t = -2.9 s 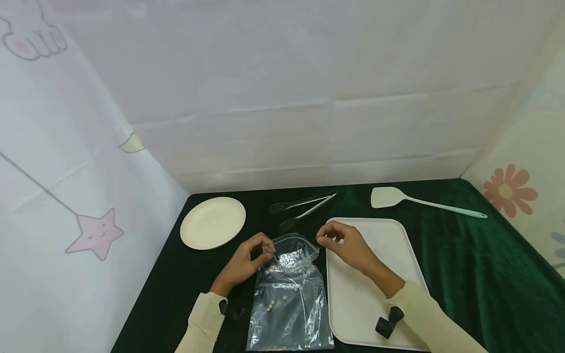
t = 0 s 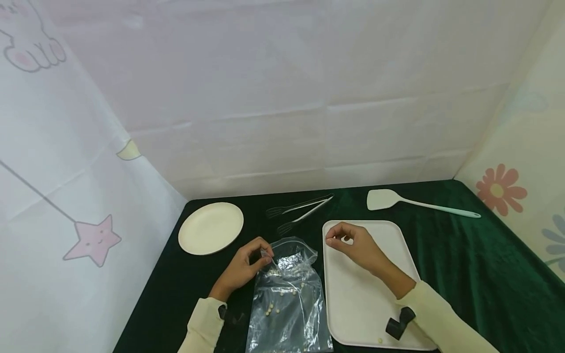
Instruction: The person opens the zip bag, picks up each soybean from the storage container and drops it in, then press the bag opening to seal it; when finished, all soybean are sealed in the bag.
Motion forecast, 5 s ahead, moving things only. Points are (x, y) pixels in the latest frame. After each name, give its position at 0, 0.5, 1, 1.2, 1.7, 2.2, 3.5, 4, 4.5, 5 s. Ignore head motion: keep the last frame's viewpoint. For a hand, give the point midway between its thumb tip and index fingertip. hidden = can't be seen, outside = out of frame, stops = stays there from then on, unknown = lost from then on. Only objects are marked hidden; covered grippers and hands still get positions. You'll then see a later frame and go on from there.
soybean: (327, 241) (309, 248) hidden hidden hidden hidden hidden hidden hidden hidden
soybean: hidden hidden hidden hidden hidden (400, 284) (351, 230) (319, 235) (304, 243) hidden
right hand: (321, 240) (302, 248) (307, 247) (323, 245) (387, 261) (393, 284) (345, 231) (313, 234) (299, 244) (343, 252)

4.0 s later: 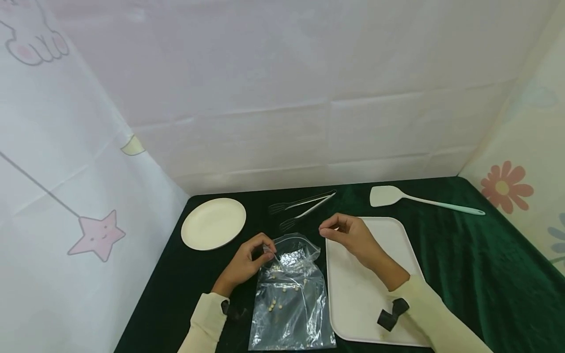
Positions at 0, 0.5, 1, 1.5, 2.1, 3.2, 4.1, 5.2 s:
soybean: (321, 232) (306, 240) hidden hidden hidden hidden hidden hidden
soybean: (401, 281) (401, 281) (401, 281) (398, 278) (388, 265) (314, 240) hidden hidden
right hand: (315, 231) (301, 241) (345, 249) (390, 276) (381, 266) (308, 240) (351, 240) (405, 283)

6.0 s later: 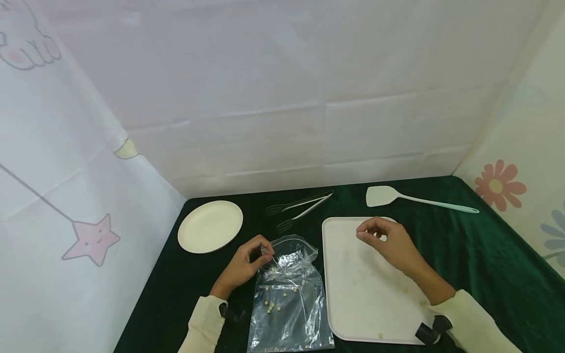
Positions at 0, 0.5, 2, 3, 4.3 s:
soybean: (358, 234) (314, 240) hidden hidden hidden
soybean: (406, 289) hidden (403, 289) (356, 239) (325, 238)
right hand: (351, 234) (308, 239) (396, 290) (350, 239) (320, 239)

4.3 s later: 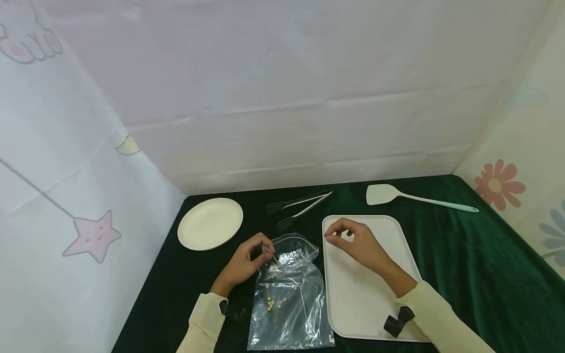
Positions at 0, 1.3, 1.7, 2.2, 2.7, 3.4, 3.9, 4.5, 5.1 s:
soybean: hidden (404, 283) (367, 243) (314, 240) (310, 241) hidden hidden hidden hidden
soybean: (380, 334) (380, 334) (380, 334) (380, 334) (380, 334) (380, 334) (379, 334) (356, 318) (356, 323)
right hand: (320, 237) (397, 284) (361, 244) (308, 239) (304, 241) (362, 307) (373, 336) (356, 311) (350, 305)

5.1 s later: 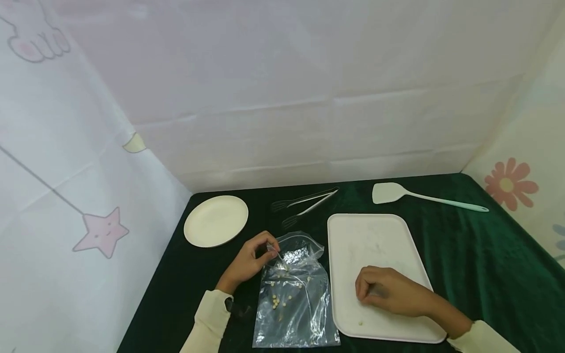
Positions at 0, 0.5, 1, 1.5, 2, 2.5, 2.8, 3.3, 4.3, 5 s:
soybean: (361, 323) (351, 319) (343, 315) (335, 307) (320, 249) hidden hidden hidden hidden hidden
left hand: (270, 251) (271, 252) (271, 252) (271, 252) (270, 252) (271, 251) (271, 251) (267, 244) (259, 244) (260, 245)
right hand: (356, 305) (347, 316) (338, 318) (328, 306) (313, 251) (307, 242) (311, 245) (316, 241) (319, 242) (265, 244)

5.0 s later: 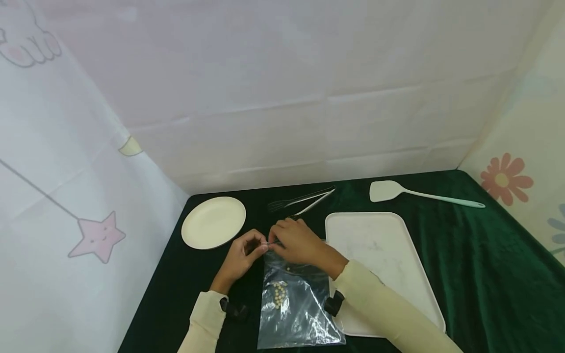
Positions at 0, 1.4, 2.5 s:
right hand: (264, 245) (306, 241) (317, 244)

